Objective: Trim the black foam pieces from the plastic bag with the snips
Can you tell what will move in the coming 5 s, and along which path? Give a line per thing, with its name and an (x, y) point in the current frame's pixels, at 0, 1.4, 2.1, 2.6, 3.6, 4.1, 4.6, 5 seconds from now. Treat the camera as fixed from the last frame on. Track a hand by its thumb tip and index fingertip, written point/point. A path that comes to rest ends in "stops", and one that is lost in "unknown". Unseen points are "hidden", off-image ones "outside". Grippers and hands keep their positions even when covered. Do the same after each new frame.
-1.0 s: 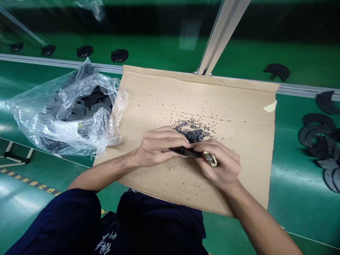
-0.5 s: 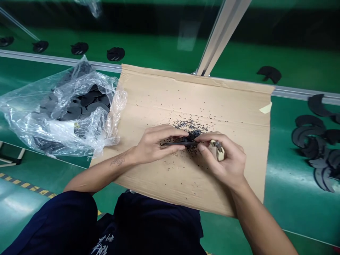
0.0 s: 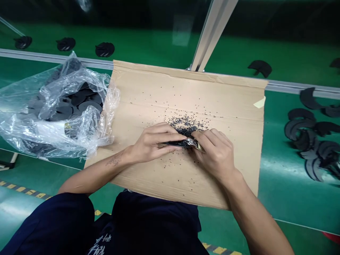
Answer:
snips with cream handles: (193, 143) (192, 152) (194, 143) (192, 145) (204, 137) (206, 134) (194, 139) (244, 133)
black rounded foam piece: (176, 143) (180, 141) (180, 143) (177, 146) (153, 79) (143, 65) (136, 53) (136, 53)
black notched foam piece: (260, 67) (260, 67) (260, 67) (260, 67) (260, 67) (260, 67) (301, 63) hidden
left hand: (182, 147)/(190, 139) (171, 135)/(184, 133) (175, 141)/(188, 137) (178, 146)/(188, 140) (157, 81)/(156, 77) (179, 75)/(170, 77) (246, 65)/(249, 66) (201, 122)/(211, 121)
right hand: (194, 136)/(190, 135) (187, 145)/(184, 146) (197, 136)/(189, 135) (200, 136)/(194, 140) (201, 133)/(204, 126) (212, 140)/(199, 133) (204, 141)/(198, 136) (222, 129)/(233, 117)

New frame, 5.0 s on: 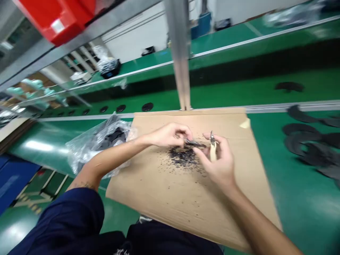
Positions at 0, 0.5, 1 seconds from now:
snips with cream handles: (213, 147) (194, 148) (197, 149)
black notched foam piece: (194, 144) (184, 154) (185, 155)
left hand: (184, 143)/(191, 142) (116, 132)/(118, 131) (115, 129)/(117, 129)
right hand: (196, 146)/(204, 137) (181, 147)/(187, 145) (182, 148)/(188, 146)

